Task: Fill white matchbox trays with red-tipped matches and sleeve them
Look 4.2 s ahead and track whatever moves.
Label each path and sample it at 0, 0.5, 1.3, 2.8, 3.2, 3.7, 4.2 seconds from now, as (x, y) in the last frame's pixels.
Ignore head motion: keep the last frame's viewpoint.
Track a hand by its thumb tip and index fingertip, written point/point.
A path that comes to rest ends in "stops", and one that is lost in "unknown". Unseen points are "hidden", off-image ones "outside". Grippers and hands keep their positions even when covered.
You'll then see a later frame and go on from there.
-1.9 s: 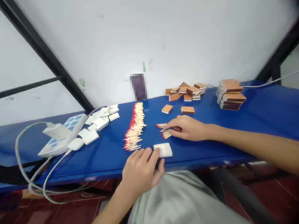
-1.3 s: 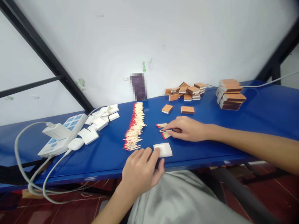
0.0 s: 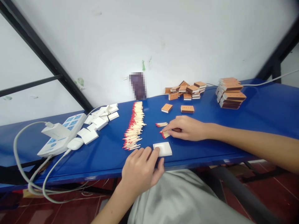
right hand: (168, 134)/(162, 136) (169, 133)/(165, 137) (171, 135)/(168, 131) stops

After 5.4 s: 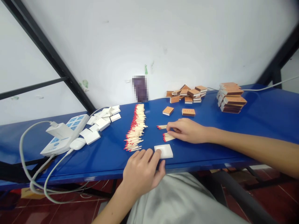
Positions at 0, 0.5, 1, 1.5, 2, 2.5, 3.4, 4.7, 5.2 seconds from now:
left hand: (161, 160)/(160, 153) (158, 156)/(157, 145) (159, 156)/(157, 143) (161, 158)/(157, 147) (161, 159)/(157, 148) (161, 159)/(157, 148) (161, 160)/(157, 148) (173, 162)/(173, 141) (175, 157)/(169, 149)
right hand: (169, 133)/(172, 135) (168, 133)/(171, 134) (173, 140)/(169, 137) (173, 141)/(169, 138) (172, 141)/(169, 138) (169, 143)/(170, 139) (171, 143)/(172, 140) (169, 138)/(169, 140) (168, 138)/(169, 140)

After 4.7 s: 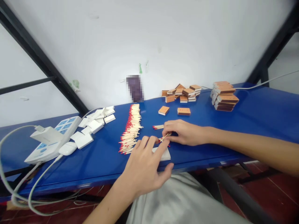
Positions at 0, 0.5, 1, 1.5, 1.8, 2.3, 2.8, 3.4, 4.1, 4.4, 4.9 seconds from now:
white matchbox tray: (163, 154) (163, 154) (163, 154) (163, 154) (163, 154) (163, 154) (163, 154) (160, 155) (159, 157) (157, 153) (157, 150)
small bunch of red-tipped matches: (164, 138) (165, 137) (164, 135) (165, 128) (163, 135) (157, 156) (160, 154) (158, 155) (160, 159) (158, 157) (158, 155)
left hand: (170, 164)/(170, 142) (171, 158)/(166, 150) (171, 157)/(166, 147) (167, 153)/(162, 144) (154, 146)/(157, 146) (149, 140)/(147, 144) (143, 142)/(144, 146) (156, 156)/(159, 154) (156, 163)/(157, 155) (155, 161)/(156, 155) (155, 158)/(156, 150)
right hand: (165, 139)/(165, 140) (165, 139)/(166, 141) (165, 136)/(167, 138) (166, 129)/(166, 130) (164, 137)/(165, 137) (160, 158)/(161, 161) (162, 155)/(165, 158) (169, 145)/(165, 146) (169, 159)/(164, 158) (169, 156)/(159, 158) (169, 151)/(165, 154)

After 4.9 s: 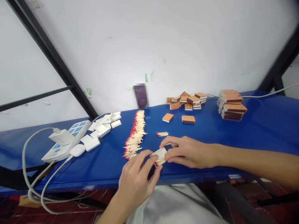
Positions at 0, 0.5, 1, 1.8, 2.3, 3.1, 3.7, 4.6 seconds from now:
small bunch of red-tipped matches: (160, 162) (164, 161) (163, 161) (162, 161) (163, 164) (165, 162) stops
a few red-tipped matches: (164, 144) (164, 144) (167, 145) (167, 143) (162, 163) hidden hidden hidden
left hand: (157, 165)/(158, 157) (156, 166)/(160, 160) (157, 164)/(159, 153) (158, 164)/(158, 148) (160, 166)/(161, 158) (159, 166)/(161, 161) stops
right hand: (171, 160)/(168, 162) (171, 162)/(162, 153) (173, 141)/(174, 145) (173, 143)/(174, 145) (168, 160)/(167, 160) (175, 160)/(164, 162) (170, 142)/(159, 136) (171, 143)/(160, 138)

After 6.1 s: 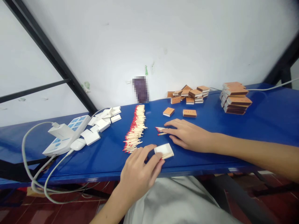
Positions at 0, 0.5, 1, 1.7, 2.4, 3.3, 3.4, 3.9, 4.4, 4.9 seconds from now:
left hand: (160, 160)/(162, 156) (160, 160)/(162, 155) (160, 160)/(162, 155) (160, 160)/(162, 155) (160, 160)/(162, 154) (160, 160)/(162, 156) (160, 160)/(161, 156) (161, 160)/(161, 154) (155, 158)/(155, 149) (126, 154)/(131, 152)

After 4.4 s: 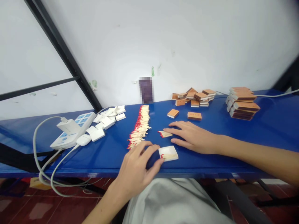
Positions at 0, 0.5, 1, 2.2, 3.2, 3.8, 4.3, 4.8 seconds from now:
left hand: (159, 158)/(159, 148) (131, 152)/(135, 150) (135, 151)/(137, 153) (159, 153)/(159, 153) (158, 160)/(158, 154) (157, 160)/(157, 155) (157, 160)/(158, 150) (158, 160)/(159, 146)
right hand: (173, 141)/(164, 132) (172, 140)/(165, 132) (173, 141)/(166, 133) (171, 140)/(162, 132) (169, 137)/(171, 136) (172, 135)/(172, 135) (174, 129)/(172, 130) (174, 141)/(173, 141)

